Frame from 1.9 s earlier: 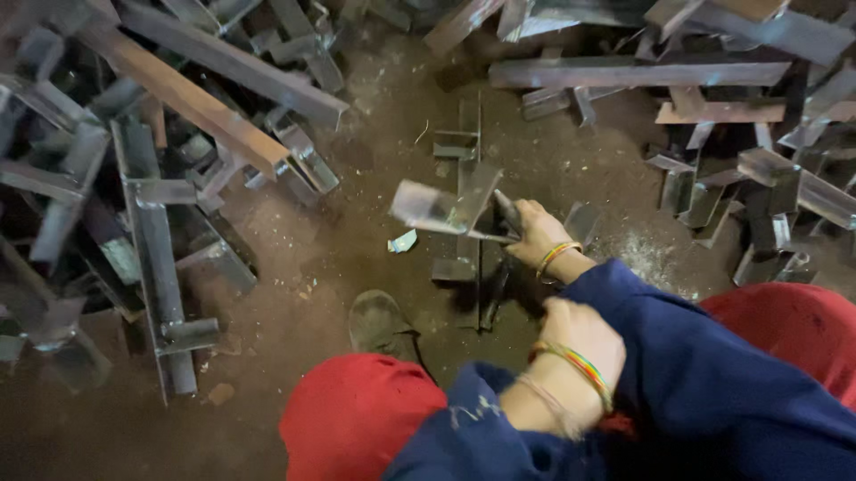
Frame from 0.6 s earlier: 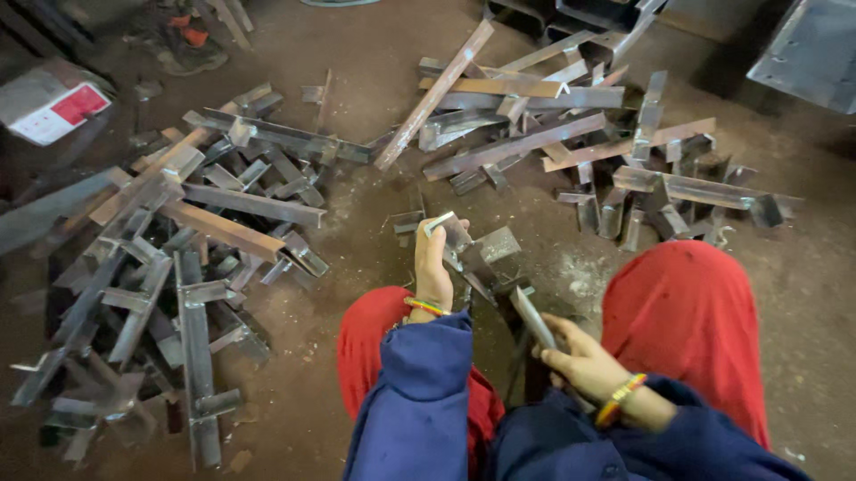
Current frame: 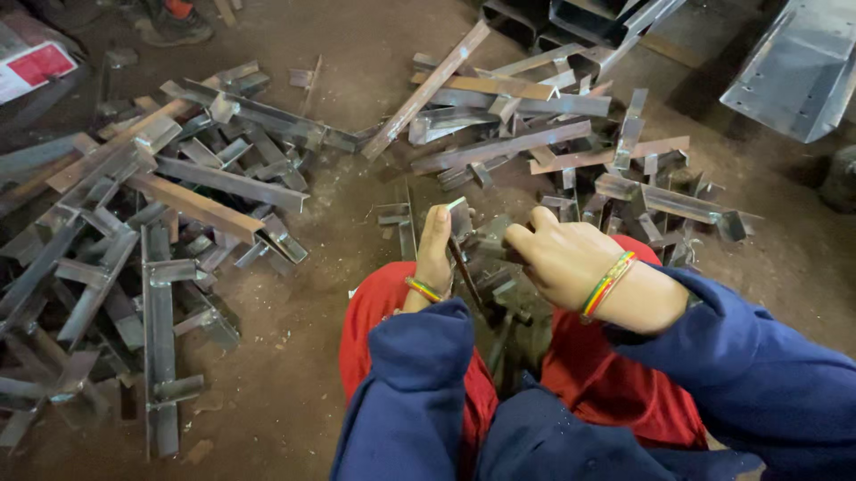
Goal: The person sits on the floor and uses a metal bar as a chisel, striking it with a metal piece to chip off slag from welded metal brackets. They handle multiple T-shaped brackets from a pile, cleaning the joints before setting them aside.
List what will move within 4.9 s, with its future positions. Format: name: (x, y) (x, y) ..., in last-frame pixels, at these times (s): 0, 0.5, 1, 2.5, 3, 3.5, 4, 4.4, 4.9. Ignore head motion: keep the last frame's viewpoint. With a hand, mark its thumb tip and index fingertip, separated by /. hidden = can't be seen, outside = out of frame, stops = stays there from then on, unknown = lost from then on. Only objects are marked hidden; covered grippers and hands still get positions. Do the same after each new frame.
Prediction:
welded angle-iron bracket: (473, 261) (455, 242) (475, 219) (484, 227) (484, 231) (491, 231) (487, 217) (483, 212) (479, 212)
steel chisel bar: (506, 249) (483, 220) (492, 167) (477, 156) (495, 149) (513, 153) (486, 163) (487, 164) (497, 155)
left hand: (441, 213)/(462, 207) (417, 196)/(446, 198) (442, 169)/(468, 176) (455, 168)/(483, 179) (450, 173)/(479, 174) (468, 170)/(494, 176) (457, 163)/(489, 178) (452, 158)/(488, 182) (446, 162)/(481, 185)
right hand: (531, 271)/(521, 245) (495, 235)/(481, 208) (510, 113)/(513, 144) (523, 100)/(528, 150) (582, 93)/(566, 135) (556, 119)/(550, 157) (539, 112)/(532, 159) (546, 110)/(541, 159) (579, 99)/(561, 142)

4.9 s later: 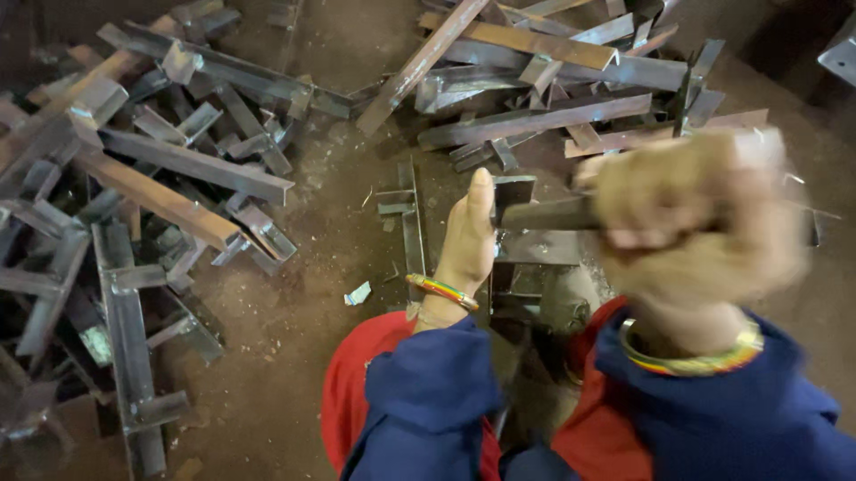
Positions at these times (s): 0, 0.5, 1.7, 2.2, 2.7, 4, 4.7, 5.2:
welded angle-iron bracket: (516, 246) (524, 245) (521, 245) (529, 238) (539, 233) (495, 232) (502, 227) (769, 214)
steel chisel bar: (568, 214) (556, 221) (564, 224) (557, 212) (616, 180) (601, 184) (676, 181) outside
left hand: (476, 179)/(519, 204) (479, 178)/(525, 200) (482, 173)/(522, 198) (499, 176)/(535, 190) (514, 173)/(542, 187) (461, 169)/(497, 171) (502, 191)/(497, 169) (783, 232)/(756, 187)
right hand: (736, 150)/(683, 213) (684, 156)/(644, 225) (688, 138)/(646, 212) (668, 138)/(622, 199) (797, 107)/(704, 181) (757, 114)/(697, 172) (851, 141)/(771, 193) outside

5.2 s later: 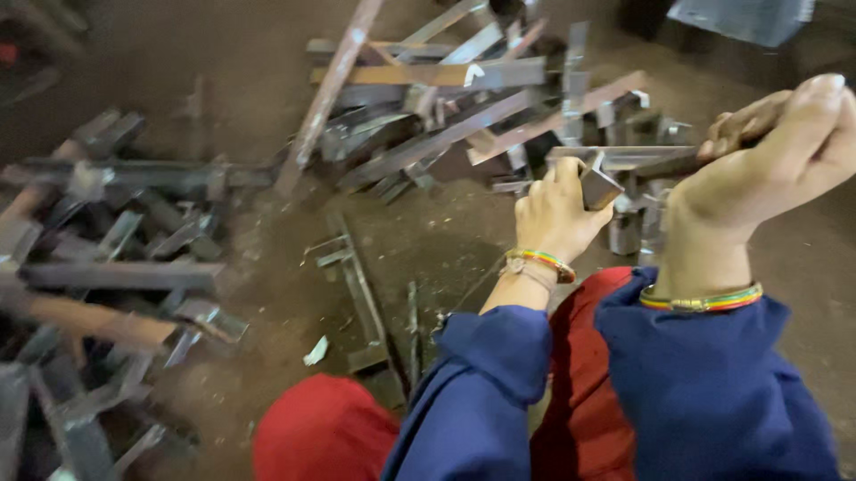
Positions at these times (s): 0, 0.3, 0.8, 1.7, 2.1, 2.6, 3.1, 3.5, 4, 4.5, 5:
welded angle-iron bracket: (598, 191) (589, 192) (409, 265) (366, 247) (361, 245) (356, 250) (355, 257) (351, 258) (359, 228) (387, 245) (380, 251)
steel chisel bar: (682, 163) (711, 175) (527, 223) (325, 294) (311, 282) (333, 307) (355, 265) (352, 265) (351, 266) (398, 218) (394, 199)
left hand: (614, 204)/(579, 170) (601, 212)/(572, 177) (391, 222)/(380, 209) (334, 206)/(354, 203) (329, 202)/(350, 203) (322, 200)/(343, 201) (331, 211)/(338, 196) (330, 211)/(335, 198) (365, 223)/(376, 197) (349, 204)/(387, 199) (328, 216)/(369, 216)
right hand: (830, 96)/(764, 149) outside/(804, 150) (619, 139)/(595, 198) (376, 311)/(388, 337) (342, 326)/(352, 341) (396, 315)/(397, 342) (424, 248)/(417, 288) (438, 249)/(418, 289) (426, 248)/(409, 282) (452, 160)/(441, 198) (468, 132)/(453, 180)

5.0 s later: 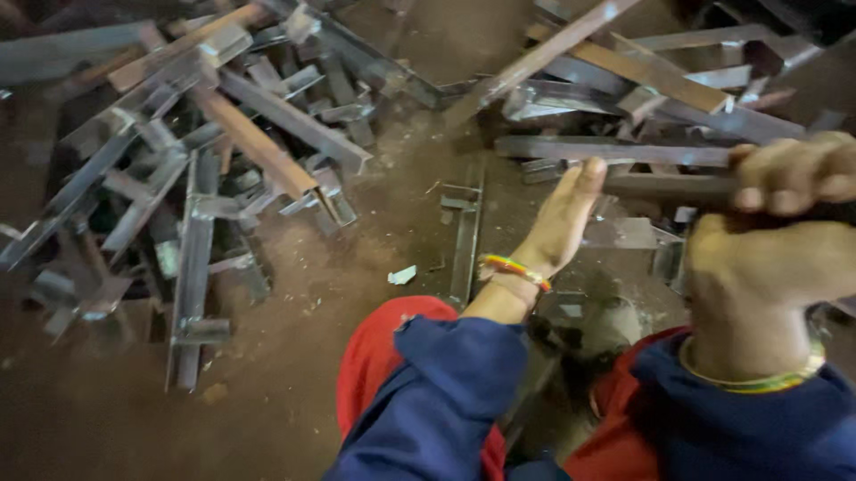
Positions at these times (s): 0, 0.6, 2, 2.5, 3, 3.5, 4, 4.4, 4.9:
welded angle-iron bracket: (602, 230) (599, 231) (575, 228) (578, 222) (583, 218) (584, 217) (571, 229) (569, 234) (581, 236)
steel chisel bar: (695, 191) (668, 212) (637, 241) (622, 239) (629, 249) (624, 237) (657, 243) (597, 252) (603, 239)
left hand: (590, 171)/(598, 191) (584, 164)/(624, 172) (553, 147)/(589, 163) (564, 146)/(598, 164) (568, 148)/(601, 155) (572, 146)/(605, 158) (555, 143)/(579, 151) (548, 152)/(571, 156) (562, 159)/(596, 175)
right hand: outside/(802, 207) (812, 151)/(742, 202) (710, 273)/(671, 311) (662, 297)/(632, 323) (679, 314)/(650, 347) (655, 288)/(628, 321) (725, 245)/(688, 237) (605, 291)/(616, 280) (605, 284)/(619, 270)

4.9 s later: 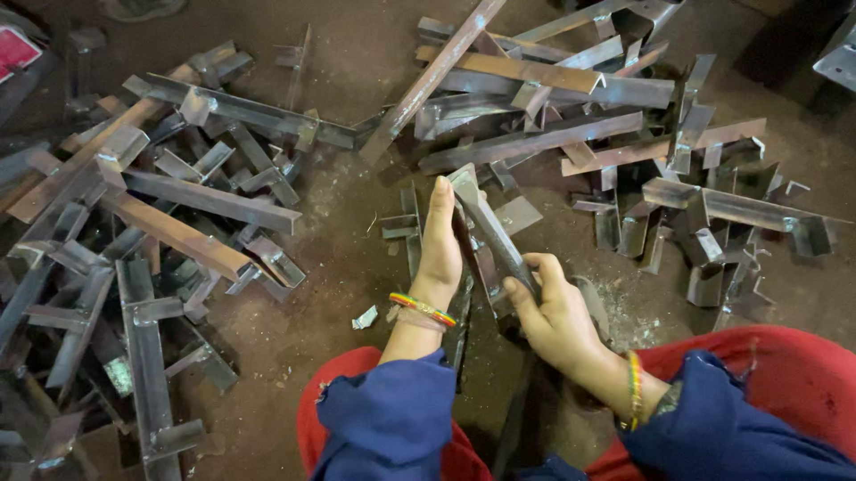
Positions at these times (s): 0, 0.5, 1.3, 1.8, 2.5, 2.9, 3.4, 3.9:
steel chisel bar: (500, 243) (505, 263) (509, 236) (510, 222) (574, 212) (529, 213) (506, 258) (494, 251)
left hand: (436, 185)/(475, 188) (439, 186)/(484, 185) (443, 189)/(492, 187) (437, 190)/(490, 179) (434, 185)/(489, 178) (419, 186)/(473, 174) (420, 187)/(476, 193) (424, 196)/(478, 198)
right hand: (513, 285)/(524, 267) (512, 293)/(525, 276) (519, 289)/(532, 272) (517, 269)/(538, 254) (541, 258)/(560, 241) (527, 272)/(547, 254) (522, 301)/(531, 300) (520, 289)/(507, 291)

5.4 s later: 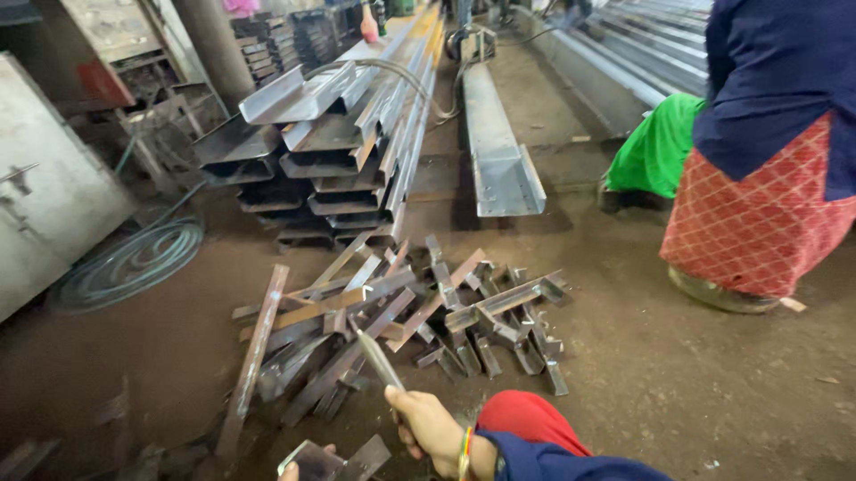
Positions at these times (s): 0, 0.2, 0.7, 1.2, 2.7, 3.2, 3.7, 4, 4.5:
welded angle-iron bracket: (332, 464) (323, 475) outside outside hidden (372, 418) outside outside outside
steel chisel bar: (383, 366) (385, 366) (368, 399) (373, 403) hidden hidden (442, 364) (405, 373) (357, 427)
left hand: (263, 423)/(281, 408) (259, 439)/(281, 422) outside outside unknown
right hand: (389, 391)/(399, 418) (384, 382)/(389, 409) (353, 413)/(371, 421) (357, 419)/(375, 425) outside (439, 452)/(447, 453) (427, 404)/(433, 393) (402, 426)/(406, 414) (373, 480)/(385, 471)

